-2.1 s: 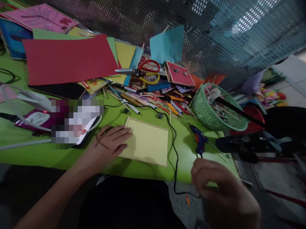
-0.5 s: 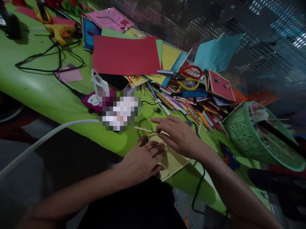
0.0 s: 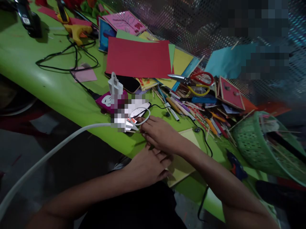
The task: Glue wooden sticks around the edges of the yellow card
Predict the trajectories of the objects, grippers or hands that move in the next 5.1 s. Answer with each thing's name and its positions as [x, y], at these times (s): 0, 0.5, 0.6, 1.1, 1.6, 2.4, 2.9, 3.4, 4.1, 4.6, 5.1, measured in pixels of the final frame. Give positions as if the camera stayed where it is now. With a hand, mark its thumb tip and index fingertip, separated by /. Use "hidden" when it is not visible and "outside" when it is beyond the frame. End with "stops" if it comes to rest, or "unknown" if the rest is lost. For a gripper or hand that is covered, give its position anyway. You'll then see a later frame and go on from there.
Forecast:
thin wooden stick: [139, 128] [169, 139] [190, 135] [193, 135] [187, 134] [196, 135] [189, 132] [186, 133] [190, 132] [187, 134] [190, 131]
left hand: [170, 172]/[171, 158] [168, 169]/[172, 159] [168, 169]/[174, 161] [172, 180]/[176, 166] [179, 153]/[181, 143] [180, 128]/[181, 129] [178, 125]/[179, 124] [174, 124]/[174, 122] stops
right hand: [143, 133]/[141, 134] [181, 143]/[178, 144] [199, 143]/[197, 145] [203, 143]/[199, 142] [194, 140]/[189, 138] [214, 143]/[210, 143] [200, 141]/[196, 142] [198, 141]/[193, 141] [207, 141]/[203, 141] [200, 141]/[198, 142] [204, 140]/[203, 141]

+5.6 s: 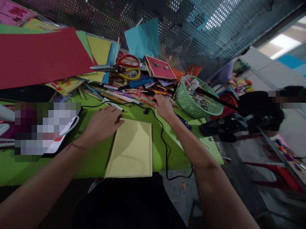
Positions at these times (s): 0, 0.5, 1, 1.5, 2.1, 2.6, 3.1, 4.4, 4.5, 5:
blue hot glue gun: [185, 123] [184, 126] [186, 126] [186, 125] [185, 126] [185, 127] [186, 128] [143, 107] [140, 108] [134, 111]
left hand: [121, 120]/[119, 118] [121, 119]/[119, 117] [139, 101]/[141, 101] [143, 99]/[142, 98] [139, 97]/[142, 100] [123, 118]/[123, 119] [117, 137]/[123, 130] [113, 139]/[118, 132] stops
right hand: [155, 102]/[152, 102] [189, 127]/[189, 128] [185, 130]/[188, 133] [185, 130]/[187, 134] [182, 128]/[186, 135] [184, 131]/[188, 134] [189, 133]/[185, 131] [149, 121]/[145, 118] [146, 119]/[143, 120] [137, 118]/[139, 121]

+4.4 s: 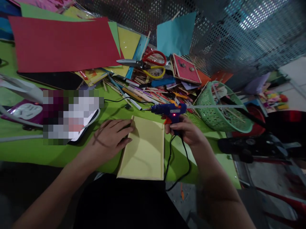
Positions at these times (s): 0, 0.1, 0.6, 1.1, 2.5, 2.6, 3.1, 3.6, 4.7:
blue hot glue gun: [171, 111] [167, 112] [159, 114] [155, 116] [154, 116] [155, 116] [155, 116] [156, 117] [158, 117]
right hand: [170, 126]/[165, 121] [167, 124]/[162, 123] [157, 120]/[156, 122] [152, 122]/[152, 121] [152, 123]/[153, 124] [152, 123]/[154, 125] [152, 123]/[155, 126] [155, 123]/[157, 126] [156, 123]/[158, 127]

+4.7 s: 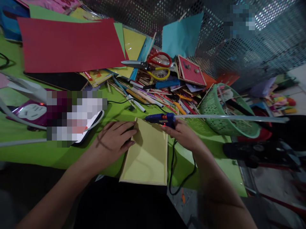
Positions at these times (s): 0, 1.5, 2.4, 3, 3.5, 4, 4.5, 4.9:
blue hot glue gun: [163, 120] [164, 120] [165, 121] [168, 121] stops
right hand: [160, 126]/[162, 129] [162, 127]/[164, 130] [162, 128]/[165, 131] [165, 128]/[167, 132] stops

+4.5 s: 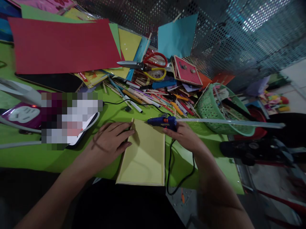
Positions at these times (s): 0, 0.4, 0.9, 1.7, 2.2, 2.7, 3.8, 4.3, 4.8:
blue hot glue gun: [164, 122] [165, 122] [164, 121] [167, 122] [168, 123] [169, 123] [172, 124] stops
right hand: [161, 129]/[163, 132] [162, 129]/[163, 132] [161, 128]/[160, 130] [164, 129]/[165, 133] [165, 130]/[166, 134] [165, 130]/[166, 133] [169, 130]/[171, 135] [169, 131]/[173, 136] [169, 131]/[173, 137]

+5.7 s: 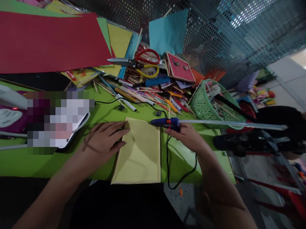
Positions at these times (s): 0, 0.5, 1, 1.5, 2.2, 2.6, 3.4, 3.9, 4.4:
blue hot glue gun: [167, 123] [170, 122] [171, 122] [170, 123] [170, 123] [172, 123] [174, 124] [170, 123] [175, 124]
right hand: [164, 129]/[166, 133] [167, 129]/[170, 134] [167, 128]/[167, 129] [166, 130]/[167, 131] [167, 130]/[169, 132] [168, 130]/[170, 133] [171, 130]/[177, 136] [167, 129]/[170, 133] [174, 130]/[177, 137]

